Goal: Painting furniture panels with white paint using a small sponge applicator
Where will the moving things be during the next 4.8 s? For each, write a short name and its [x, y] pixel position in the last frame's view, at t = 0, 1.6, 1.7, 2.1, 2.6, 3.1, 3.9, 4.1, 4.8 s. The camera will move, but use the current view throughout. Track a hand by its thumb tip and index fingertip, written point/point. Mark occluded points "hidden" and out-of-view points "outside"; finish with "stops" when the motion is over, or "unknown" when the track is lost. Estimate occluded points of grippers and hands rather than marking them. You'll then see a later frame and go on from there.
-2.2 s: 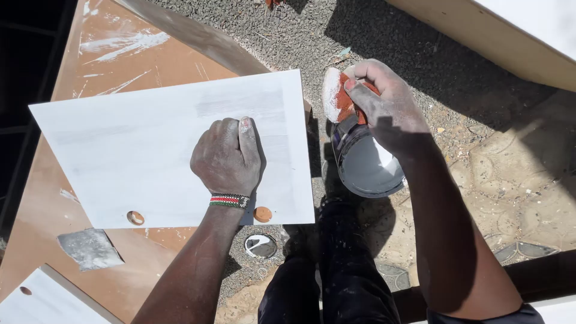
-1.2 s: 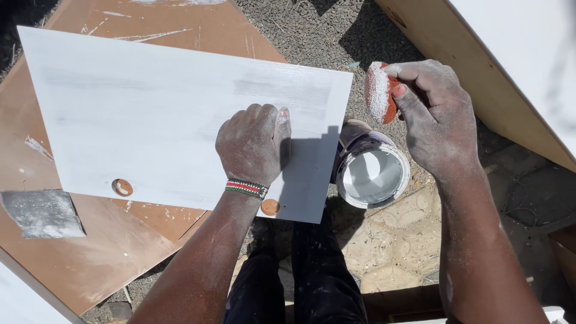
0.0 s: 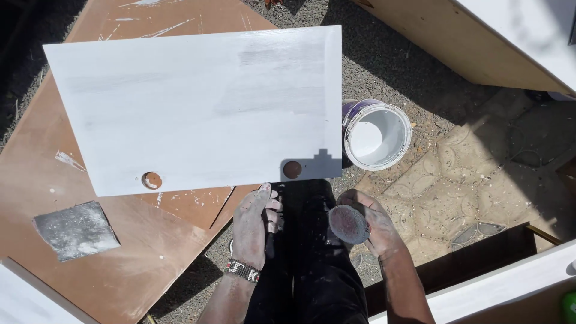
white cabinet door panel with two hinge holes: [207, 112] [247, 123] stops
orange sponge applicator with white paint: [347, 224] [389, 215] [386, 202] [369, 171] [361, 127] [370, 138] [364, 144] [366, 156] [372, 149]
left hand: [269, 189]/[275, 198] [322, 177]/[338, 167] [346, 188]/[356, 179] [343, 188]/[355, 190] [343, 169]/[340, 166] [340, 158]/[341, 154] [335, 151]/[342, 148] [336, 151]/[341, 149] [312, 151]/[315, 179]
right hand: [346, 205]/[338, 203] [383, 202]/[374, 186] [372, 221]/[381, 196] [381, 168]/[380, 160] [362, 132]/[363, 124] [375, 135]/[374, 136] [371, 142]/[365, 136] [370, 137]/[364, 134] [380, 155]/[371, 136]

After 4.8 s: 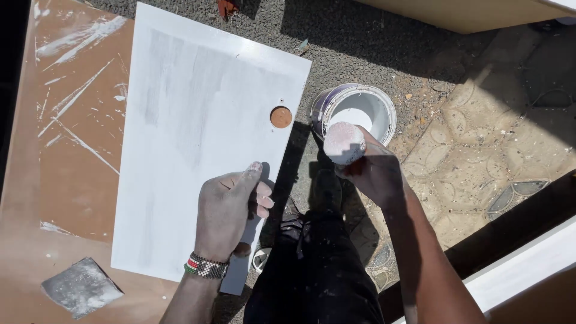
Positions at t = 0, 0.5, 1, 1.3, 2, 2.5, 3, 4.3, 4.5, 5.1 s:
orange sponge applicator with white paint: [344, 144] [279, 206] [335, 42] [268, 235] [331, 62] [257, 277] hidden [310, 90] [297, 132] [278, 195]
left hand: [264, 167]/[277, 196] [230, 128]/[232, 185] [235, 128]/[227, 185] [238, 128]/[227, 184] [240, 128]/[229, 184] [240, 128]/[225, 178] [242, 133]/[223, 181] [248, 133]/[227, 180] [248, 132]/[228, 180] [246, 158]/[224, 195]
right hand: [352, 149]/[341, 129] [284, 198]/[282, 190] [332, 49]/[336, 40] [274, 228]/[280, 231] [331, 54]/[335, 56] [262, 268]/[262, 258] unknown

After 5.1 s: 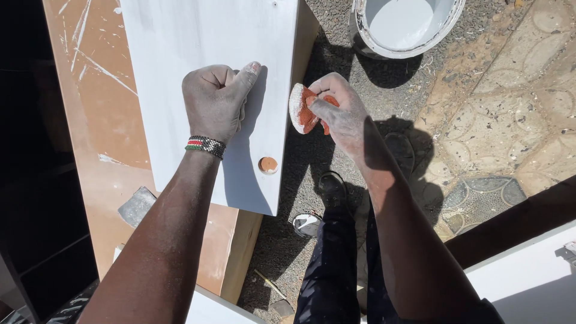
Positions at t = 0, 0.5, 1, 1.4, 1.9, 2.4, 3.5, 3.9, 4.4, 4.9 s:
orange sponge applicator with white paint: [304, 109] [337, 195] [406, 15] [392, 14] [399, 19] [395, 15] [329, 123] [282, 241] [315, 81] [288, 216]
left hand: [253, 57]/[232, 101] [260, 91]/[250, 131] [392, 125]/[383, 119] [389, 90]/[374, 77] [363, 71]/[372, 60] [357, 71]/[378, 60] [253, 127]/[259, 173] [241, 111]/[234, 166] [241, 113]/[231, 166] [237, 110]/[231, 159]
right hand: [313, 105]/[312, 100] [343, 185]/[337, 185] [406, 23]/[405, 4] [398, 17]/[390, 11] [413, 7]/[398, 16] [403, 10]/[399, 7] [338, 120]/[335, 106] [289, 237]/[288, 236] [317, 84]/[319, 86] [294, 223]/[298, 212]

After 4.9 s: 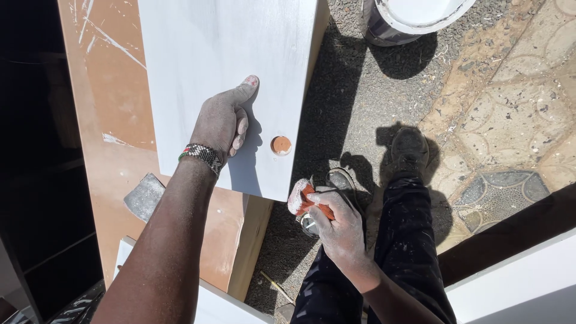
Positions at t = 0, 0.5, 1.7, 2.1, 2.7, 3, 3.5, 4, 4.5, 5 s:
white cabinet door panel with two hinge holes: [227, 67] [227, 67] [227, 67] [227, 67] [227, 67] [227, 67] [227, 67] [227, 67] [241, 36] [240, 53]
orange sponge applicator with white paint: [302, 197] [331, 16] [334, 142] [317, 86] [295, 189] [303, 138] outside outside [304, 182] [344, 190]
left hand: [252, 76]/[245, 128] [257, 79]/[246, 135] [248, 67]/[241, 128] [245, 59]/[241, 126] [248, 62]/[242, 130] [244, 68]/[239, 133] [246, 81]/[241, 139] [242, 61]/[244, 127] [184, 157]/[179, 167] [217, 176]/[217, 159]
right hand: [308, 204]/[313, 193] [339, 22]/[342, 20] [338, 139]/[340, 129] [313, 72]/[302, 64] [293, 183]/[289, 180] [298, 128]/[297, 126] outside outside [311, 163]/[295, 161] [354, 169]/[344, 152]

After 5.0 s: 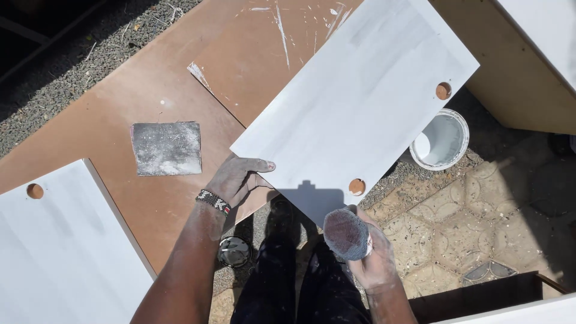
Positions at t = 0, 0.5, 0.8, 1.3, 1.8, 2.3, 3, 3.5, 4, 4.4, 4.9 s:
white cabinet door panel with two hinge holes: [360, 108] [338, 81] [322, 91] [382, 75] stops
orange sponge applicator with white paint: [347, 234] [403, 254] [454, 271] [461, 204] [417, 137] [414, 152] [417, 137] [423, 147] [428, 142] [414, 148] [423, 152]
left hand: [270, 169]/[273, 155] [333, 201]/[324, 187] [377, 184]/[378, 180] [415, 214]/[413, 205] [410, 169]/[397, 161] [408, 162]/[393, 153] [407, 158]/[399, 152] [401, 153]/[399, 149] [396, 151]/[396, 149] [397, 152]/[397, 148] [413, 136]/[407, 160]
right hand: [372, 223]/[355, 207] [432, 247]/[406, 223] [477, 262]/[456, 242] [473, 206]/[463, 194] [418, 138]/[418, 134] [428, 147]/[420, 149] [417, 138]/[420, 133] [428, 143]/[425, 144] [435, 141]/[428, 137] [425, 144]/[418, 143] [433, 150]/[423, 144]

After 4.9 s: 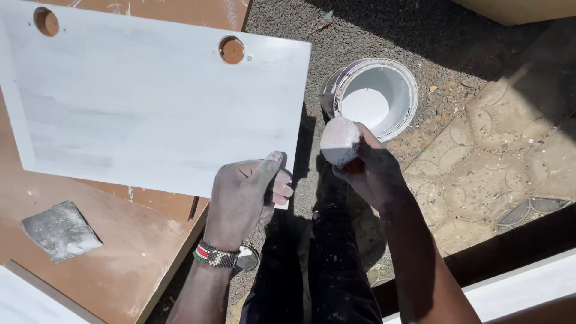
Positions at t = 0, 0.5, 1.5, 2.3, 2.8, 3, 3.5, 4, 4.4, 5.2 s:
orange sponge applicator with white paint: [341, 142] [298, 210] [309, 81] [294, 202] [327, 13] [304, 91] [335, 116] [291, 229] [325, 69] [292, 64]
left hand: [283, 152]/[291, 182] [213, 71]/[210, 134] [224, 71]/[208, 136] [214, 65]/[209, 134] [218, 65]/[213, 132] [219, 62]/[211, 133] [217, 59]/[212, 130] [217, 58]/[210, 128] [216, 59]/[206, 131] [209, 63]/[207, 136]
right hand: [346, 141]/[344, 129] [299, 214]/[294, 208] [315, 89]/[311, 88] [302, 205]/[298, 200] [330, 16]/outside [310, 91]/[305, 90] [339, 116]/[342, 108] [288, 219]/[291, 210] [341, 70]/[332, 54] [309, 45]/[298, 48]

